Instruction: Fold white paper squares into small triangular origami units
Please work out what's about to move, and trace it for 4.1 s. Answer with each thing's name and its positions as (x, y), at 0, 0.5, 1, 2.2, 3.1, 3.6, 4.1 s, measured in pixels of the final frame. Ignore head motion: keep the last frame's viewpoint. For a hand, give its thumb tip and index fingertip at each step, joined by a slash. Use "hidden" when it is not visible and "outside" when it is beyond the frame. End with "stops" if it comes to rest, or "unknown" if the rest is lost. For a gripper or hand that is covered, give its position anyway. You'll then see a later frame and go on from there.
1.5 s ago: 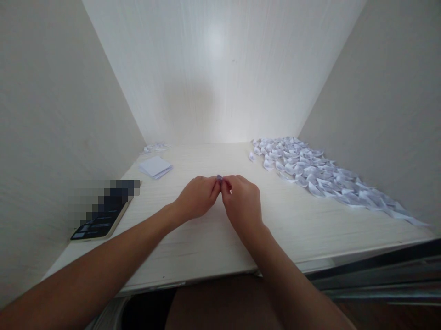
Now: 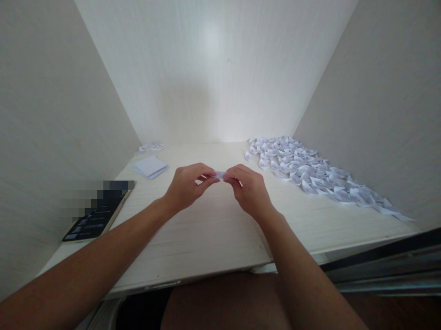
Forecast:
small folded white origami unit: (220, 175) (221, 174) (216, 177) (221, 177) (246, 136) hidden hidden
left hand: (220, 179)/(217, 176) (220, 178)/(220, 176) (223, 181)/(225, 175) (219, 181)/(219, 179) (216, 188)/(218, 188) stops
right hand: (229, 176)/(223, 182) (225, 176)/(223, 177) (224, 177)/(220, 177) (225, 179)/(221, 180) (249, 141)/(248, 143) (232, 133)/(232, 139) (134, 172)/(151, 157)

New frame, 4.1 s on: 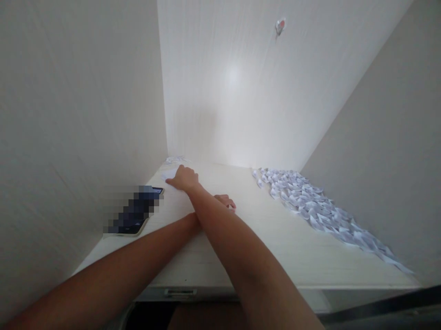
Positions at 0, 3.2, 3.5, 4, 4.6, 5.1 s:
white paper square: hidden (203, 157) (240, 191) (233, 196) (240, 190) (239, 190)
right hand: (165, 181)/(180, 170) (213, 161)/(211, 163) (249, 197)/(249, 200) (247, 204)/(246, 199) (144, 210)/(161, 186) (146, 209)/(154, 185)

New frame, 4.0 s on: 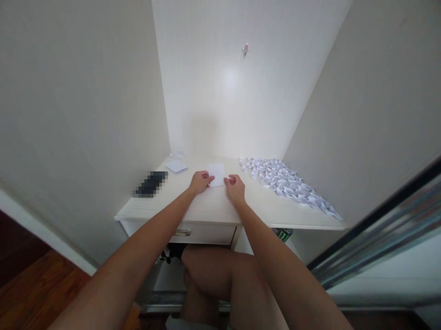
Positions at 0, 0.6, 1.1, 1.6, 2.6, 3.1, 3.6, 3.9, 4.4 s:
left hand: (216, 175)/(211, 179) (221, 171)/(220, 175) (218, 171)/(217, 177) (216, 169)/(215, 175) (218, 173)/(219, 171) (217, 173)/(215, 161) (217, 173)/(220, 170) stops
right hand: (226, 178)/(226, 176) (155, 182)/(165, 169) (156, 184)/(160, 170) (151, 174)/(162, 168) (155, 180)/(155, 170) (150, 179)/(156, 168) (154, 177)/(156, 169) (157, 178)/(154, 170) (154, 181)/(153, 172)

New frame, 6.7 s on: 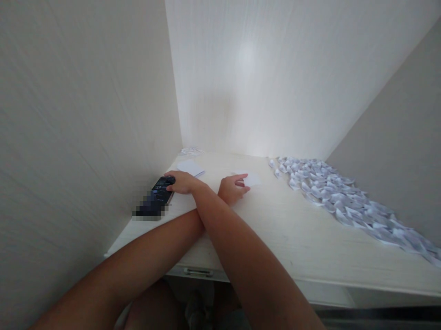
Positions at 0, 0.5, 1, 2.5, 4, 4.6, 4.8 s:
white paper square: (249, 180) (245, 183) (234, 166) (246, 176) (239, 175) stops
left hand: (250, 188)/(248, 174) (254, 182)/(250, 177) (242, 168)/(238, 166) (247, 182)/(246, 179) (238, 173)/(233, 167) stops
right hand: (167, 189)/(162, 177) (174, 183)/(166, 175) (223, 162)/(222, 157) (247, 177)/(246, 172) (244, 173)/(247, 170) stops

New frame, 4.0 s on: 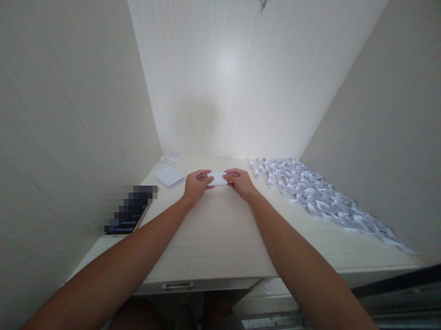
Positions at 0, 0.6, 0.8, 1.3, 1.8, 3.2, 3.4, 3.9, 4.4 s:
left hand: (216, 177)/(212, 171) (216, 178)/(212, 173) (216, 178)/(212, 173) (216, 178)/(211, 172) (216, 178)/(212, 175) (218, 181)/(214, 176) (218, 180)/(214, 177) (220, 181)/(216, 176) (222, 185)/(216, 180)
right hand: (222, 176)/(225, 173) (223, 177)/(224, 173) (223, 177)/(223, 173) (223, 176)/(223, 174) (222, 178)/(221, 175) (218, 179)/(218, 183) (219, 179)/(219, 183) (220, 177)/(219, 181) (221, 177)/(222, 181)

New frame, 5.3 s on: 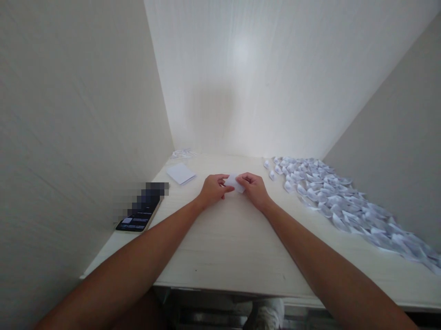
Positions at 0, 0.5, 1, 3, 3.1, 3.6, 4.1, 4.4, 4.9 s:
left hand: (236, 189)/(232, 178) (237, 191)/(234, 180) (237, 192)/(224, 167) (148, 183)/(154, 171) (146, 182)/(149, 172) (116, 237)/(119, 223) (130, 228)/(131, 210) (130, 220)/(128, 210) (208, 203)/(201, 188)

